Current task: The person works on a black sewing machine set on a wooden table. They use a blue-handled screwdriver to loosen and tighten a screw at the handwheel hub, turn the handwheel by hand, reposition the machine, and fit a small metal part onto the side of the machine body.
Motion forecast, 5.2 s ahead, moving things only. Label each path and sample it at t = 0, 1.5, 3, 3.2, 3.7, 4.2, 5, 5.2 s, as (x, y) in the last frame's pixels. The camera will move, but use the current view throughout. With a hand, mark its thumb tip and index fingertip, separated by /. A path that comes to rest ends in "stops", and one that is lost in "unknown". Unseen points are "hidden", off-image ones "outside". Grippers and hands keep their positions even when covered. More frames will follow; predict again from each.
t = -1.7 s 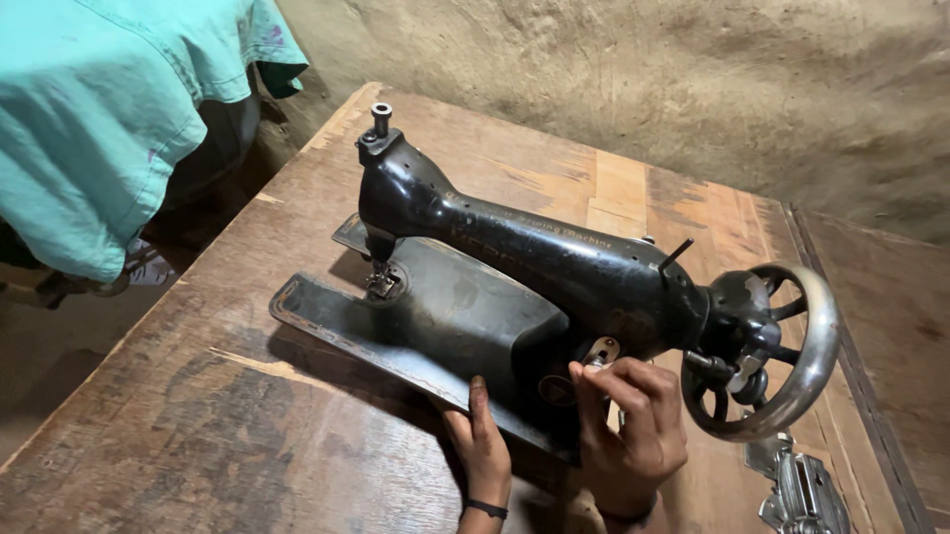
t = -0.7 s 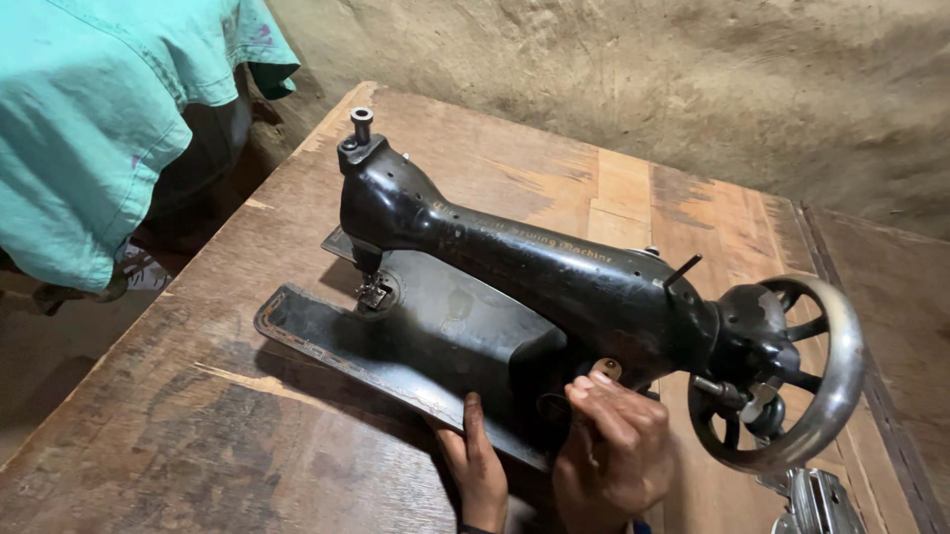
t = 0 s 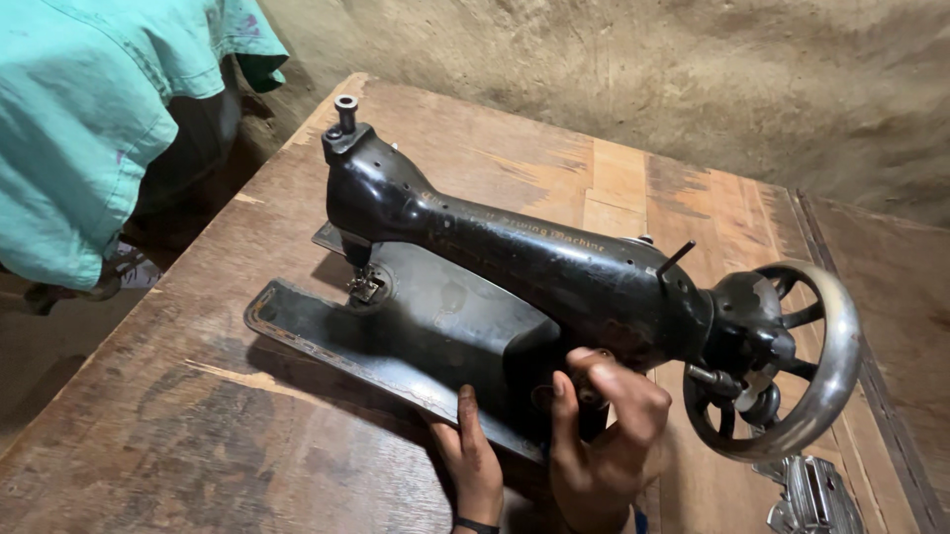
left hand: (465, 392)/(456, 382) (461, 395)/(437, 380) (466, 392)/(450, 380) (464, 393)/(441, 379) (464, 393)/(444, 379) (466, 394)/(445, 379) (458, 396)/(448, 385) (462, 397)/(465, 389)
right hand: (555, 378)/(592, 372) (554, 379)/(580, 382) (562, 378)/(572, 386) (562, 381)/(573, 384) (552, 390)/(580, 387) (554, 388)/(605, 382) (563, 393)/(621, 410) (556, 387)/(635, 415)

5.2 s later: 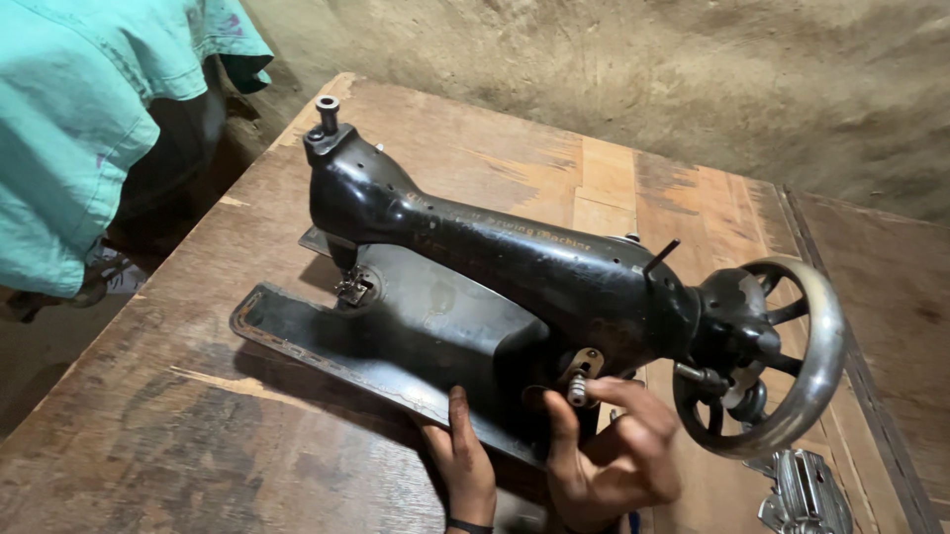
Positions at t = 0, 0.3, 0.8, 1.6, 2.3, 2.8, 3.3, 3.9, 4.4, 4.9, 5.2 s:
right hand: (547, 387)/(627, 413) (562, 380)/(616, 394) (560, 389)/(623, 403) (558, 395)/(618, 409) (560, 387)/(624, 406) (561, 391)/(640, 408) (564, 389)/(641, 402) (562, 398)/(639, 407) (560, 386)/(646, 400) (569, 391)/(643, 392) (558, 391)/(654, 405)

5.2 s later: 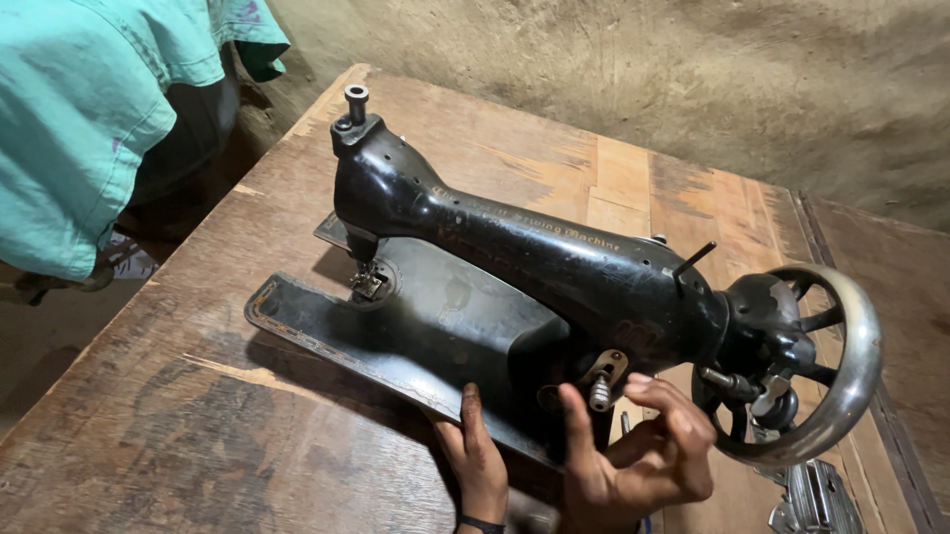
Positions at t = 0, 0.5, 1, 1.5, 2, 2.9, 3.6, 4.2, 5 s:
ridged silver thumb nut: (600, 395) (600, 394) (599, 395) (599, 396) (597, 396) (599, 397) (600, 397) (661, 415) hidden
right hand: (570, 391)/(669, 409) (568, 389)/(686, 407) (570, 390)/(678, 405) (571, 388)/(673, 416) (567, 390)/(659, 415) (568, 392)/(653, 411) (573, 388)/(645, 403) (647, 406)/(685, 404) (588, 383)/(608, 370)

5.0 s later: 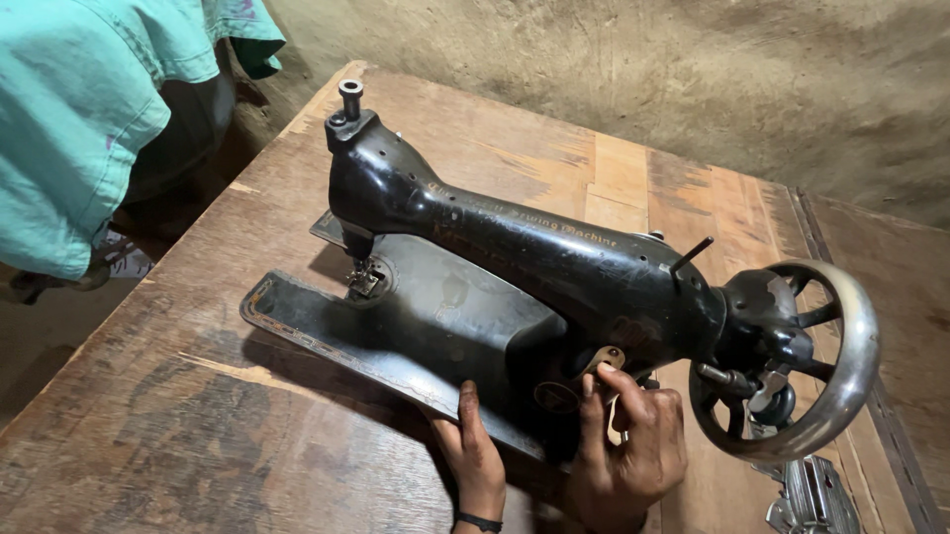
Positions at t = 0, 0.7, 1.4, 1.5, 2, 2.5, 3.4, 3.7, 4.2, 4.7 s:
black sewing machine: (548, 286) (548, 286) (549, 286) (549, 286) (541, 274) (533, 270) (512, 268) stops
small dark metal washer: (598, 377) (596, 378) (595, 382) (594, 383) (653, 424) hidden hidden (752, 504) (746, 495) (739, 484)
left hand: (464, 394)/(461, 382) (466, 392)/(473, 385) (467, 390)/(465, 381) (466, 390)/(452, 378) (464, 387)/(452, 373) (459, 382)/(462, 373) (447, 379)/(444, 374) (444, 378)/(442, 376) (447, 380)/(433, 369) (447, 379)/(432, 368)
right hand: (585, 381)/(606, 367) (585, 383)/(610, 368) (586, 385)/(615, 371) (589, 387)/(618, 374) (655, 432)/(644, 412) (634, 464)/(618, 458) (790, 502)/(776, 488) (804, 517)/(772, 476) (741, 511)/(739, 466) (735, 510)/(756, 469)

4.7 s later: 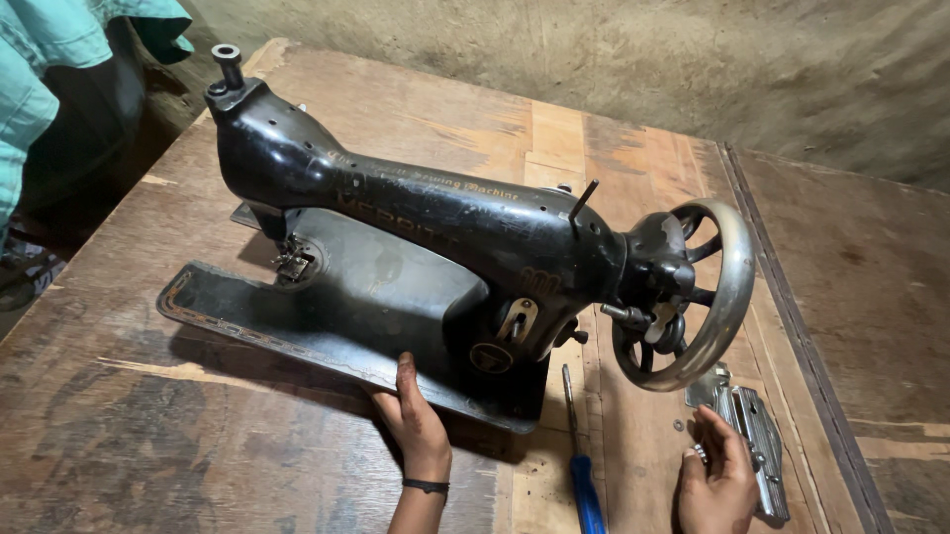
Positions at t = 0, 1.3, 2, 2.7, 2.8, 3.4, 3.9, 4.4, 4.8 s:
black sewing machine: (457, 245) (472, 242) (488, 238) (497, 239) (497, 240) (501, 238) stops
blue-handled screwdriver: (579, 460) (579, 460) (590, 444) (600, 428) (612, 442) (630, 393) (636, 354) (626, 340) (620, 323)
left hand: (404, 359)/(391, 350) (411, 359)/(404, 349) (425, 355)/(418, 348) (429, 357)/(431, 346) (430, 360)/(425, 348) (433, 357)/(438, 347) (438, 357)/(444, 347) (436, 354)/(442, 347) (434, 353)/(434, 343)
right hand: (688, 450)/(705, 410) (573, 405)/(542, 402) (541, 320)/(485, 335) (594, 467)/(603, 415) (611, 468)/(618, 422) (654, 466)/(652, 403) (691, 428)/(652, 368) (726, 403)/(644, 351) (696, 353)/(641, 322)

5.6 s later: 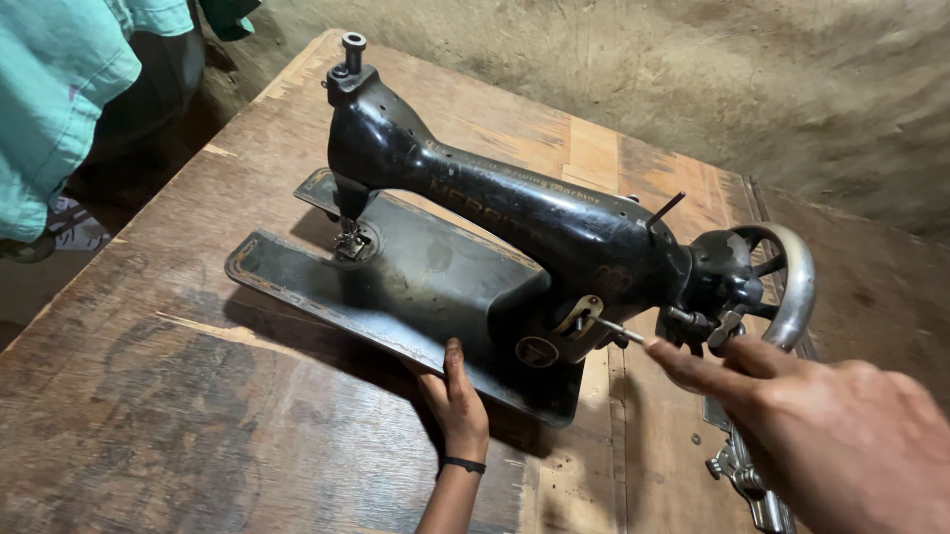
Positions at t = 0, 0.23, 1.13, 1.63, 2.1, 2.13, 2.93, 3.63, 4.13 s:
blue-handled screwdriver: (641, 340) (628, 344) (804, 438) (703, 439) (666, 445) (661, 444) (733, 413) (762, 457) (601, 483)
left hand: (452, 347)/(457, 344) (453, 347)/(459, 343) (454, 347)/(458, 340) (457, 349)/(463, 344) (455, 344)/(458, 340) (456, 344)/(460, 342) (456, 349)/(459, 343) (456, 347)/(446, 339) (455, 345)/(437, 338)
right hand: (735, 415)/(665, 353) (757, 434)/(651, 348) (781, 479)/(750, 410) (665, 419)/(645, 396) (636, 427)/(631, 383) (633, 426)/(628, 383) (686, 398)/(660, 371) (721, 450)/(691, 427) (598, 482)/(590, 462)

